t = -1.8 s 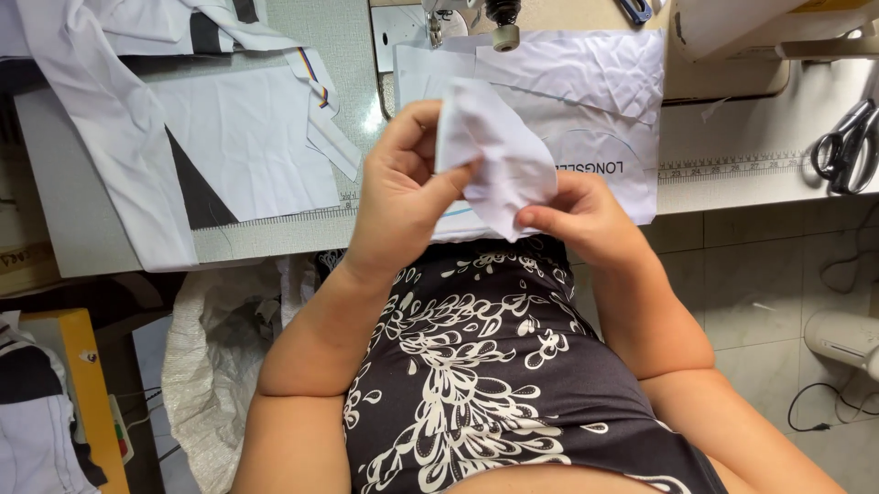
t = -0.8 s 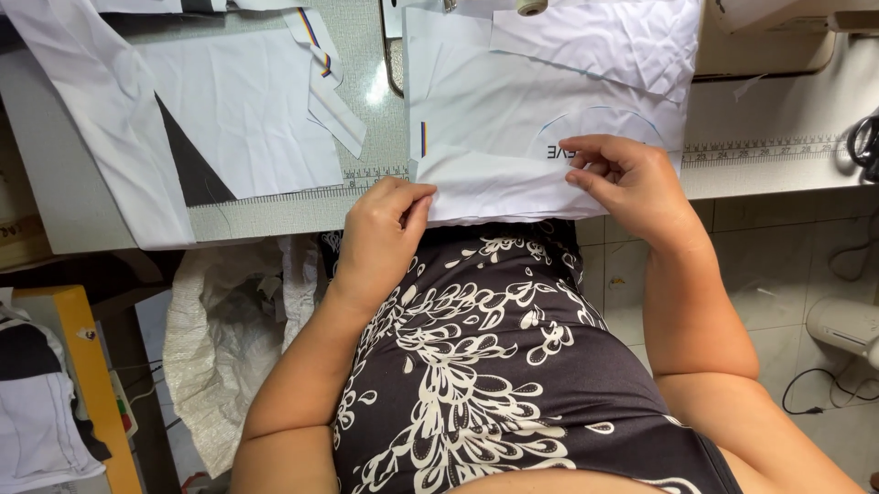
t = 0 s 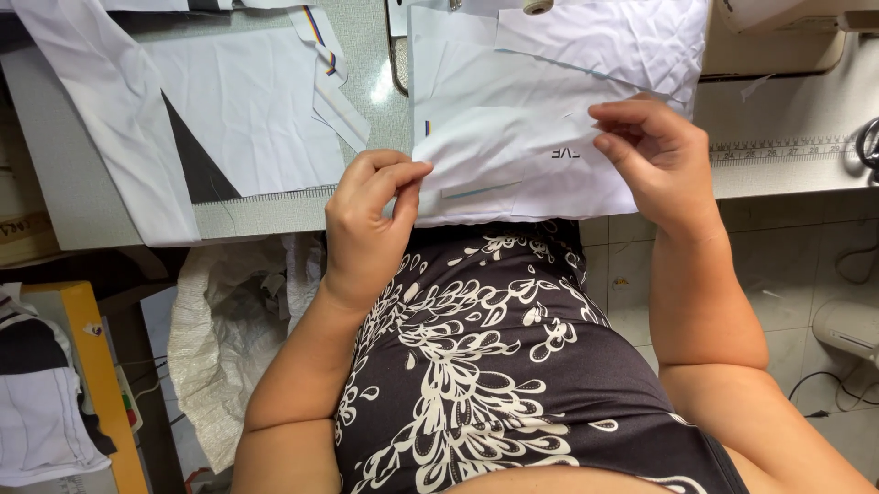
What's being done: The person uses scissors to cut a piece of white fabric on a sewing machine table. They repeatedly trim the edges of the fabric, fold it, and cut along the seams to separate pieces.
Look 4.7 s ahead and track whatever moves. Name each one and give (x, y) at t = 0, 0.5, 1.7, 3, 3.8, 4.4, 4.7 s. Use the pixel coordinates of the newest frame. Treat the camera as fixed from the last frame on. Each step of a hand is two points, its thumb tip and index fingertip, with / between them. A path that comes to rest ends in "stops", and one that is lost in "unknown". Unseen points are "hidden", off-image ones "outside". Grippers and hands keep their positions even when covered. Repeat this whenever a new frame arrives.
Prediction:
small white fabric piece: (505, 148) (501, 188) (506, 189) (511, 197) stops
long white fabric piece: (121, 113) (121, 113) (121, 113) (43, 79) (225, 111) (221, 120) (220, 120)
white strip with colored stripe: (332, 80) (332, 80) (332, 80) (342, 96) (571, 77) (571, 89) (582, 84)
left hand: (415, 178)/(427, 171) (418, 208)/(411, 182) (427, 201)/(432, 181) (401, 182)/(401, 164) (247, 85)/(252, 66) (424, 110)/(416, 89) (390, 64)/(403, 77)
right hand: (594, 137)/(597, 106) (575, 158)/(572, 125) (577, 172)/(574, 134) (414, 148)/(403, 111) (780, 75)/(803, 50) (719, 83)/(719, 85) (747, 101)/(756, 71)

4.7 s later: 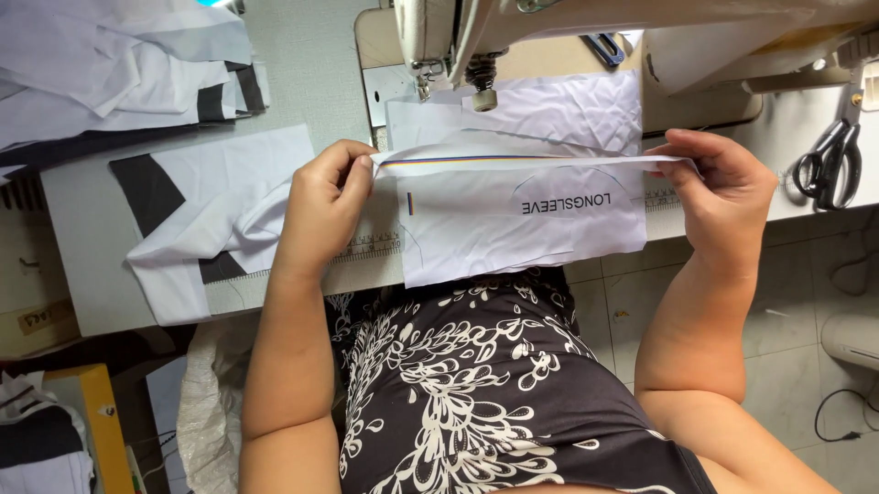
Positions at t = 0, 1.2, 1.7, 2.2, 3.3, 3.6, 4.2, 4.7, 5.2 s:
black tailor scissors: (836, 145) (836, 145) (836, 145) (836, 145) (852, 160) (859, 332) (500, 273) (499, 274) (652, 268)
long white fabric piece: (227, 233) (355, 272) (421, 273) (428, 311) (382, 267) (380, 269) (391, 262) (386, 265) (257, 179)
white strip with colored stripe: (529, 161) (629, 197) (622, 209) (683, 326) (523, 159) (521, 164) (517, 168) (538, 168) (538, 168)
left hand: (366, 161)/(378, 168) (103, 224)/(159, 192) (411, 267)/(409, 263) (414, 338)/(415, 312) (405, 178)/(412, 183) (407, 179)/(405, 184) (406, 187)/(404, 188) (399, 196)/(397, 192) (148, 25)/(142, 30)
right hand: (671, 161)/(672, 138) (723, 182)/(721, 171) (742, 176)/(740, 168) outside (845, 197)/(831, 204) (850, 387)/(827, 356) (552, 296)/(518, 317) (528, 307)/(529, 317) (686, 341)/(655, 295)

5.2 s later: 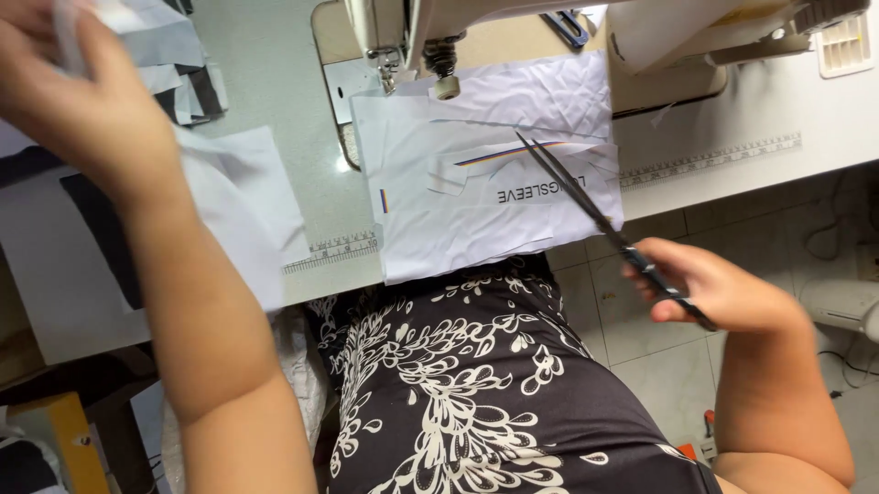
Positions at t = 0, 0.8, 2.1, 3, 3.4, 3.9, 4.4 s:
black tailor scissors: (625, 247) (815, 94) (801, 115) stops
long white fabric piece: (220, 185) (185, 164) (185, 164) (185, 164) (182, 157) (240, 256) (445, 219)
white strip with colored stripe: (515, 154) (531, 154) (480, 162) (480, 160) (469, 185) stops
left hand: (80, 30)/(74, 34) (445, 190)/(451, 175) (379, 125)/(368, 100) (367, 121)/(362, 100) (150, 147)/(117, 138) (155, 284)/(168, 242) (310, 292)/(311, 274)
right hand: (662, 316)/(630, 273) (776, 119)/(802, 143) (587, 190)/(571, 195) (638, 204)/(590, 196) (641, 177)/(600, 176) (390, 262)/(365, 262) (534, 208)/(510, 177)

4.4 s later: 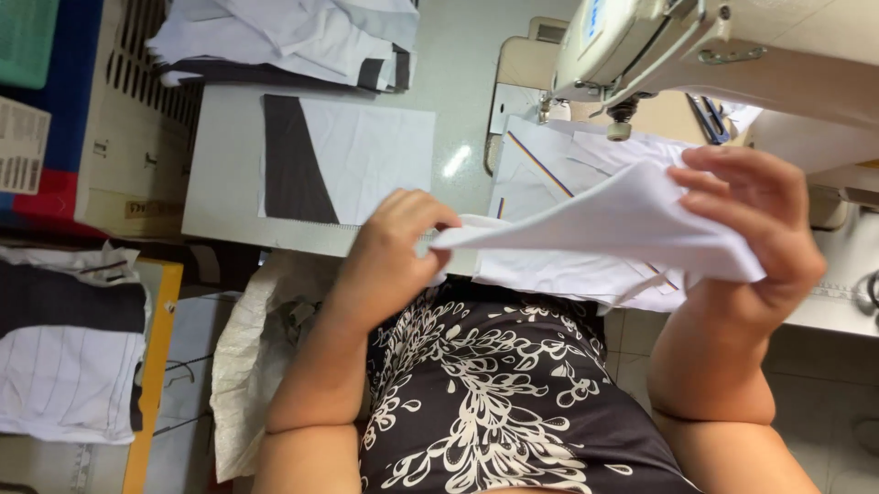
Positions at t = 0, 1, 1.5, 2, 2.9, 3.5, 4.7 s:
black tailor scissors: (868, 295) (868, 295) (868, 295) (868, 295) (868, 295) outside (661, 355)
long white fabric piece: (591, 226) (526, 195) (636, 243) (572, 214) (561, 205) (561, 205) (522, 202)
tiny striped fabric scrap: hidden hidden hidden (757, 290) (764, 261) stops
left hand: (442, 248)/(455, 232) (381, 167)/(374, 145) (400, 188)/(388, 223) (431, 171)/(426, 178) (476, 185)/(473, 159) (547, 232)/(550, 218) (630, 262)/(622, 264)
right hand: (703, 233)/(687, 203) (756, 219)/(723, 214) outside (719, 171)/(720, 170) outside outside (731, 413)/(650, 390)

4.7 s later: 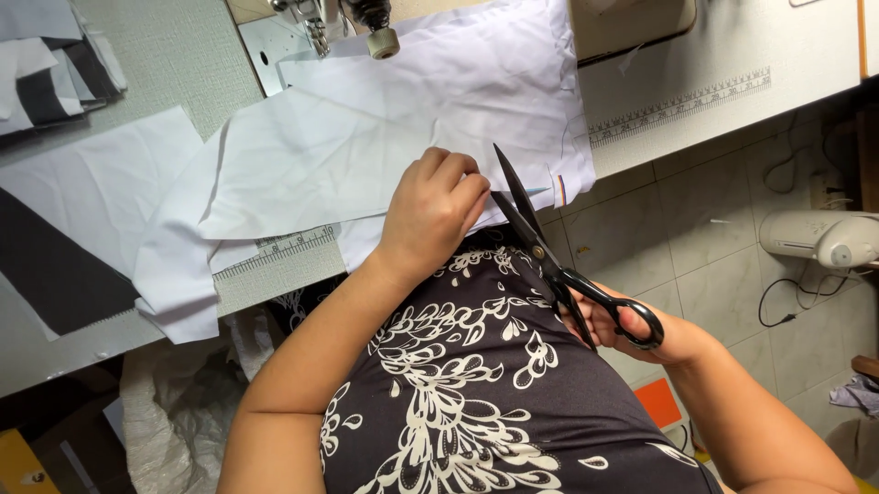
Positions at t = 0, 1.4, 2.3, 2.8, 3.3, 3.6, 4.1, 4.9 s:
black tailor scissors: (552, 268) (515, 190) (511, 130) (692, 137) (696, 72) (692, 70) (826, 72) (826, 72)
long white fabric piece: (343, 165) (337, 157) (333, 162) (222, 185) (204, 197) stops
white fabric offcut with blue-marked edge: hidden hidden hidden (484, 75) (481, 94) (489, 94) (506, 121) (447, 127)
left hand: (484, 184)/(477, 188) (489, 190)/(484, 189) (480, 214)/(477, 212) (110, 196)/(66, 186) (440, 132)/(470, 105) (469, 114)/(475, 110) (490, 117)/(496, 111) (419, 121)/(406, 79)
right hand: (627, 310)/(556, 306) (574, 240)/(519, 236) (573, 196)/(514, 188) (717, 207)/(705, 171) (727, 126)/(723, 84) (725, 120)/(717, 75) (501, 163)/(521, 92) (465, 86)/(466, 87)

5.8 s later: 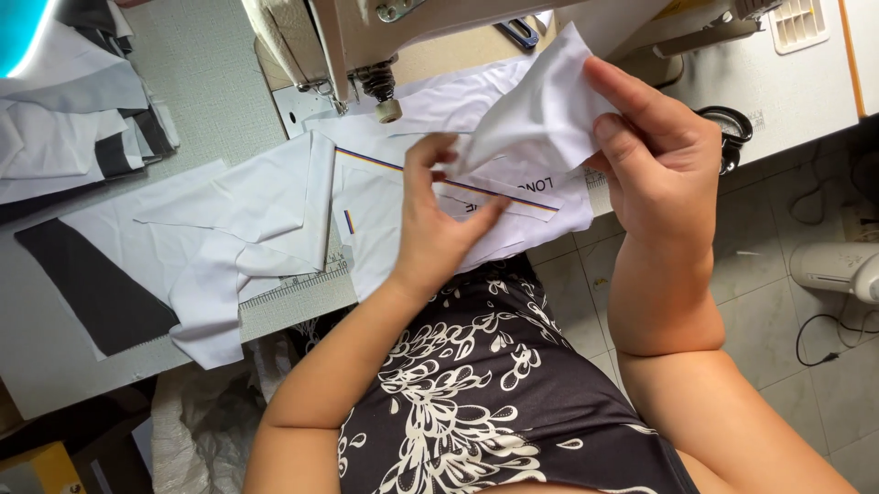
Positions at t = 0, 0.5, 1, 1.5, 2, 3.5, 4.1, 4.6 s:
white fabric offcut with blue-marked edge: (543, 113) (610, 138) (786, 171) (643, 147) (551, 106) (510, 168) (495, 165) (495, 165)
left hand: (509, 202)/(460, 139) (564, 198)/(554, 190) (604, 346)/(592, 310) (558, 181)/(556, 157) (467, 151)/(493, 142) (410, 216)/(435, 195) (337, 241)/(340, 237) (341, 239)/(342, 229)
right hand: (600, 122)/(599, 69) (667, 170)/(691, 102) (850, 181)/outside (691, 175)/(732, 110) (606, 125)/(610, 82) (580, 176)/(604, 121) (438, 208)/(438, 192) (412, 228)/(406, 205)

